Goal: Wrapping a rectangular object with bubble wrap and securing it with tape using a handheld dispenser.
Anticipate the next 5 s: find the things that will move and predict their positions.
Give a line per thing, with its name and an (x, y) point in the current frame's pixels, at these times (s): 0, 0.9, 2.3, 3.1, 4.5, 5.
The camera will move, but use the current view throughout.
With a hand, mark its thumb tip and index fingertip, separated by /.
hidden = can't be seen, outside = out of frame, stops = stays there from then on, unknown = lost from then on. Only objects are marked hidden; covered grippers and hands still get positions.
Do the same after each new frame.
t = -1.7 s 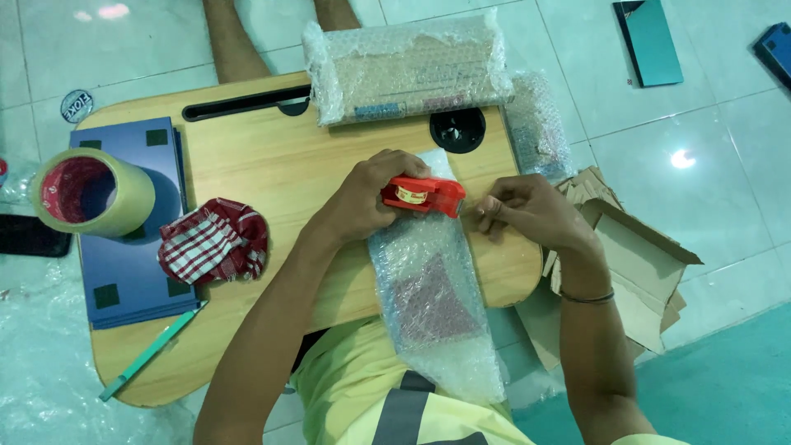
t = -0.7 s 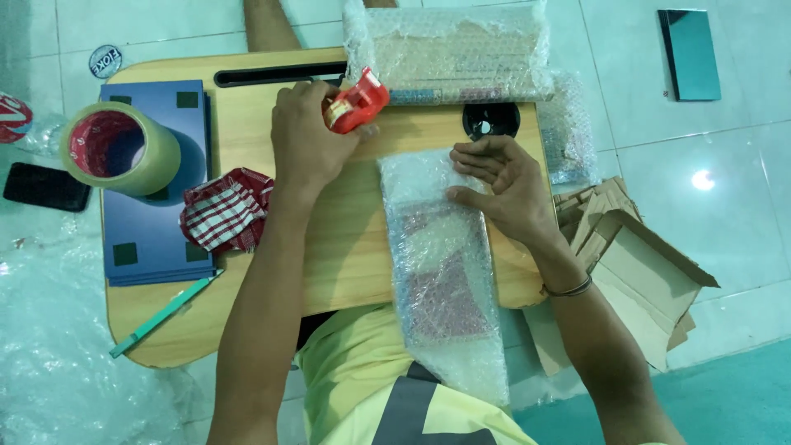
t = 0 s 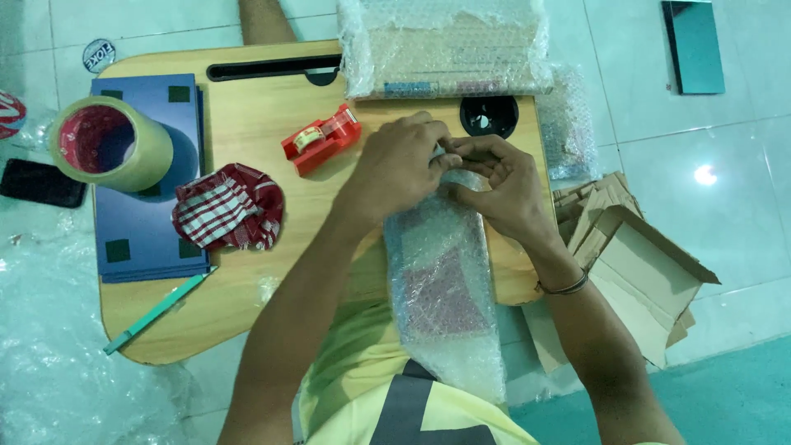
left hand: (451, 155)/(449, 152) (391, 214)/(399, 196) (451, 329)/(468, 273) (387, 227)/(403, 227) (405, 264)/(406, 205) (321, 167)/(300, 132)
right hand: (440, 190)/(456, 154) (430, 177)/(446, 149) (422, 194)/(402, 196) (412, 185)/(402, 204) (430, 185)/(414, 174) (350, 146)/(349, 121)

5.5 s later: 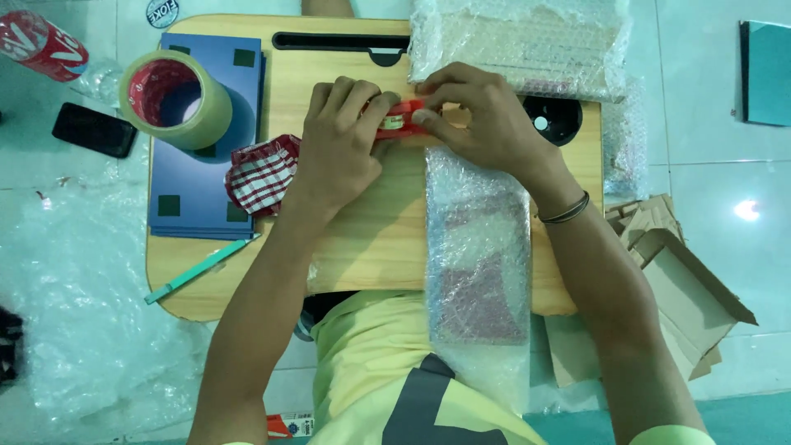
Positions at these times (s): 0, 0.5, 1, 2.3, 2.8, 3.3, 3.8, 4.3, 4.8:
red tape dispenser: (399, 120) (407, 122) (409, 114) (413, 118) (411, 120) (386, 97) (373, 106) stops
left hand: (375, 129)/(395, 103) (375, 130)/(394, 99) (380, 129)/(399, 87) (408, 133)/(405, 91) (407, 137)/(406, 90) (388, 118)/(375, 76) (375, 144)/(358, 83) (494, 196)/(493, 139) (485, 189)/(499, 183)
right hand: (419, 117)/(426, 110) (445, 126)/(459, 132) (454, 111)/(457, 121) (451, 118)/(464, 129) (449, 113)/(460, 131) (504, 75)/(482, 105) (493, 122)/(489, 114) (517, 202)/(509, 187) (517, 210)/(507, 195)

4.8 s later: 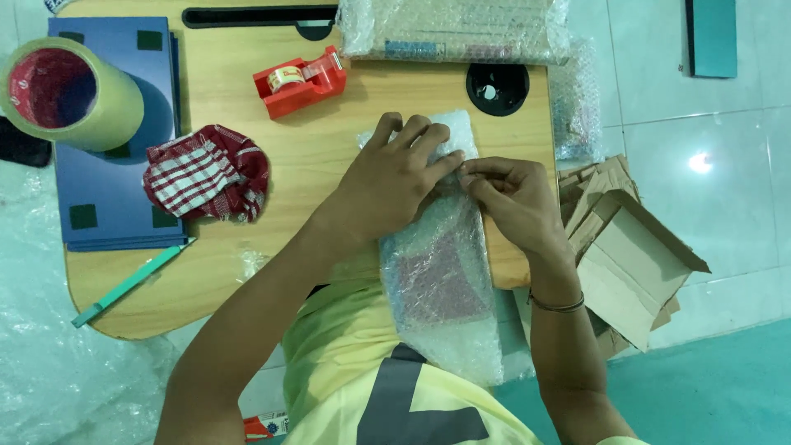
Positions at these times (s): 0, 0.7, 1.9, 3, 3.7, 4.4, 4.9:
bubble-wrapped rectangular object with maroon print: (435, 252) (436, 251) (438, 253) (447, 239) (485, 237) (495, 248) (504, 199)
left hand: (437, 168)/(453, 160) (452, 185)/(453, 158) (461, 210)/(454, 183) (411, 198)/(405, 163) (433, 336)/(419, 296) (398, 294)/(401, 305) (308, 235)/(332, 173)
right hand: (474, 186)/(462, 171) (472, 189)/(527, 143) (471, 194)/(502, 168) (485, 175)/(512, 144) (436, 273)/(433, 243) (458, 224)/(466, 198) (552, 176)/(556, 161)

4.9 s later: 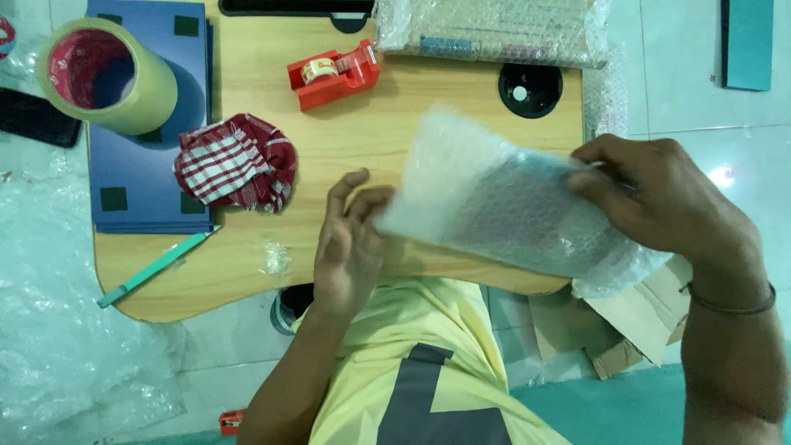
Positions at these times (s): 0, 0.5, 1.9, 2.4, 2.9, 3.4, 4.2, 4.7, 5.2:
red tape dispenser: (334, 77) (334, 77) (334, 77) (334, 77) (334, 77) (334, 77) (334, 77) (334, 77) (434, 143)
bubble-wrapped rectangular object with maroon print: (525, 208) (467, 184) (404, 256) (401, 254) (405, 252) (413, 248) (415, 257) stops
left hand: (338, 229)/(361, 172) (408, 198)/(420, 158) (378, 179)/(398, 181) (370, 206)/(391, 202) (383, 213)/(388, 202) (381, 201)/(391, 193) (388, 200)/(389, 194) (337, 118)/(303, 26) (427, 167)/(427, 120)
right hand: (575, 187)/(580, 173) (545, 193)/(535, 194) (459, 203)/(428, 182) (453, 202)/(434, 189) (459, 201)/(443, 180) (471, 182)/(452, 162) (459, 191)/(409, 172) (448, 216)/(401, 189) (459, 206)/(419, 200)

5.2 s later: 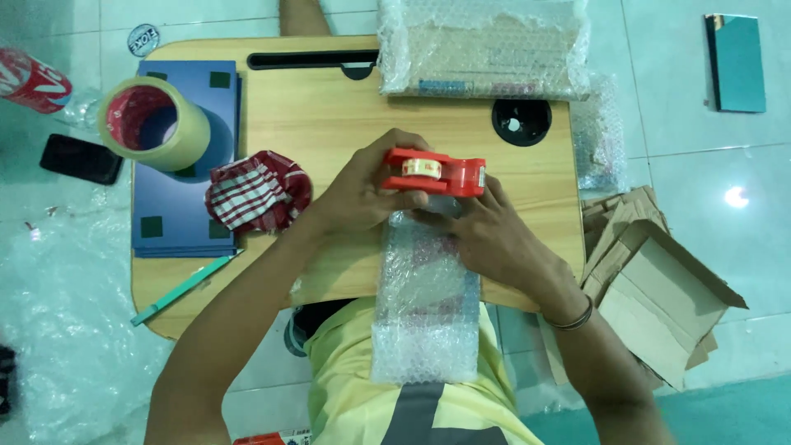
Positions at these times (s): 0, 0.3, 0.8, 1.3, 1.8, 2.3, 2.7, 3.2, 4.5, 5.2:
red tape dispenser: (433, 174) (432, 187) (425, 198) (425, 201) (427, 202) (434, 206) (436, 208) (438, 209) (359, 127) (353, 147)
bubble-wrapped rectangular object with maroon print: (428, 282) (429, 285) (425, 285) (421, 285) (424, 286) (427, 285) (426, 282) (425, 281) (427, 295) (440, 296)
left hand: (427, 196)/(426, 154) (431, 214)/(430, 162) (419, 216)/(428, 177) (416, 216)/(427, 180) (417, 223)/(422, 180) (417, 225)/(428, 185) (419, 226)/(428, 187) (422, 232)/(430, 191) (377, 143)/(348, 119) (420, 188)/(411, 138)
right hand: (463, 233)/(424, 228) (476, 229)/(448, 220) (452, 210)/(455, 192) (485, 217)/(488, 228) (481, 213)/(495, 224) (477, 219)/(491, 225) (478, 221)/(489, 226) (481, 221)/(489, 226) (445, 226)/(448, 184) (450, 228)/(449, 200)

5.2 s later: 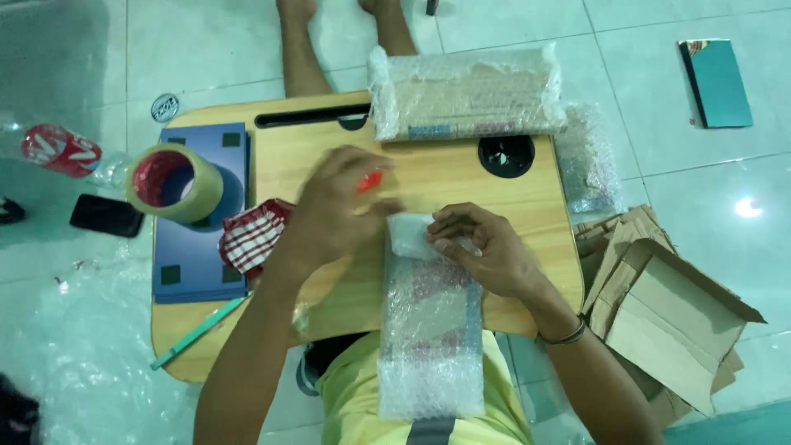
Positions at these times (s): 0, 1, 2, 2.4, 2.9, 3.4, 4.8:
left hand: (405, 212)/(394, 165) (387, 294)/(386, 254) (396, 310)/(394, 267) (401, 315)/(399, 269) (374, 309)/(399, 277) (378, 277)/(385, 262) (397, 320)/(388, 274)
right hand: (439, 247)/(436, 220) (417, 268)/(411, 256) (411, 267)/(412, 230) (406, 264)/(399, 248) stops

